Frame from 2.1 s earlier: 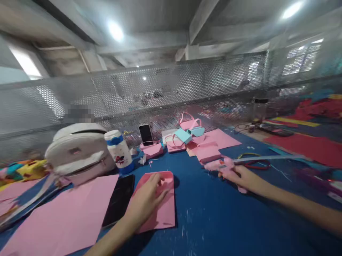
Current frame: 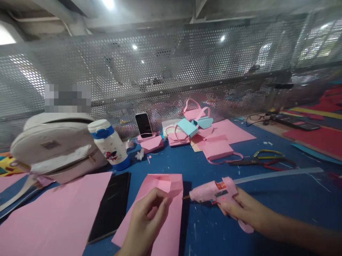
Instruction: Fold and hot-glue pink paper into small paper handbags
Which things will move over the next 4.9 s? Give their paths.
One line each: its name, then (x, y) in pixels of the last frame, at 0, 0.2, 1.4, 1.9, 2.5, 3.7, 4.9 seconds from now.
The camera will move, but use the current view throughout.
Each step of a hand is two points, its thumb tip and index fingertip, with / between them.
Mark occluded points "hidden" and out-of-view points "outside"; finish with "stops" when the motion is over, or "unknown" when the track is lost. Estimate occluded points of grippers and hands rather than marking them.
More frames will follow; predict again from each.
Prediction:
pink hot glue gun: (220, 192) (220, 194) (222, 187) (222, 191) (222, 199) (226, 193) (226, 187)
left hand: (170, 197)/(168, 209) (168, 197)/(167, 209) (167, 198)/(166, 210) (167, 198)/(166, 210) (167, 198)/(166, 209) (166, 194)/(163, 203) (168, 195)/(164, 204)
right hand: (214, 204)/(223, 210) (213, 208)/(226, 214) (217, 195)/(227, 208) (216, 203)/(224, 213) (216, 213)/(219, 216) (222, 205)/(218, 212) (222, 198)/(219, 209)

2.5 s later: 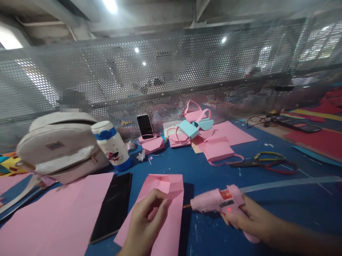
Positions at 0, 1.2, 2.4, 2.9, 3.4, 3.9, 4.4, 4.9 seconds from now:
pink hot glue gun: (223, 201) (227, 194) (227, 188) (222, 180) (222, 175) (242, 170) (241, 169) (243, 174)
folded pink paper bag body: (161, 213) (167, 213) (168, 214) (166, 213) (162, 207) (143, 208) (179, 216) (173, 223)
left hand: (168, 199)/(167, 209) (168, 194)/(165, 203) (169, 195)/(165, 204) (168, 195)/(165, 204) (158, 192)/(158, 198) (137, 183)/(141, 185) (181, 197)/(180, 201) (186, 206)/(186, 207)
right hand: (218, 214)/(220, 218) (223, 205)/(219, 213) (223, 199)/(220, 210) (224, 183)/(221, 205) (221, 179)/(220, 199) (245, 184)/(239, 182) (245, 181)/(238, 180) (273, 196)/(260, 183)

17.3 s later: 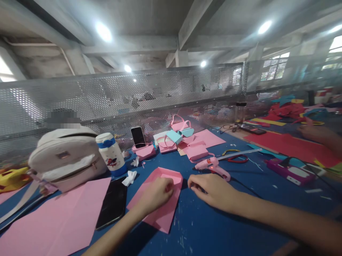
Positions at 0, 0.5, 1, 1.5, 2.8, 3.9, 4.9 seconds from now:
folded pink paper bag body: (160, 200) (162, 189) (162, 191) (169, 193) (173, 192) (171, 191) (174, 194)
left hand: (171, 188)/(169, 195) (169, 177)/(165, 187) (168, 182)/(171, 187) (170, 187)/(170, 193) (161, 179)/(162, 184) (169, 183)/(172, 186) (175, 184)/(172, 190)
right hand: (196, 188)/(190, 191) (190, 179)/(178, 161) (184, 186)/(173, 171) (180, 202)/(174, 182) (181, 193)/(177, 181) (169, 195)/(172, 195) (172, 191)/(172, 190)

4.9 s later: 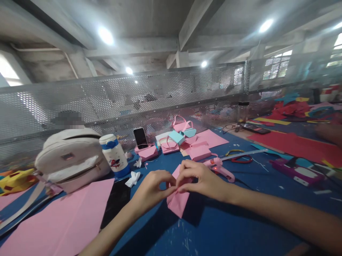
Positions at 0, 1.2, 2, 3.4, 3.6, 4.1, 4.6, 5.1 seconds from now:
folded pink paper bag body: (178, 195) (173, 180) (174, 179) (173, 176) (172, 177) (167, 175) (168, 175) (171, 175)
crumpled white tissue: (133, 179) hidden (137, 161) stops
left hand: (179, 185)/(176, 191) (142, 175)/(143, 165) (129, 162)/(132, 161) (169, 190)/(157, 171) (169, 192)/(157, 170) (171, 193)/(150, 168) (173, 193)/(152, 168) (174, 193)/(153, 168)
right hand: (176, 192)/(176, 191) (174, 182)/(179, 183) (176, 183)/(180, 184) (177, 186)/(179, 186) (177, 190)/(178, 190) (177, 186)/(177, 185) (175, 187)/(178, 189) (174, 198)/(175, 195)

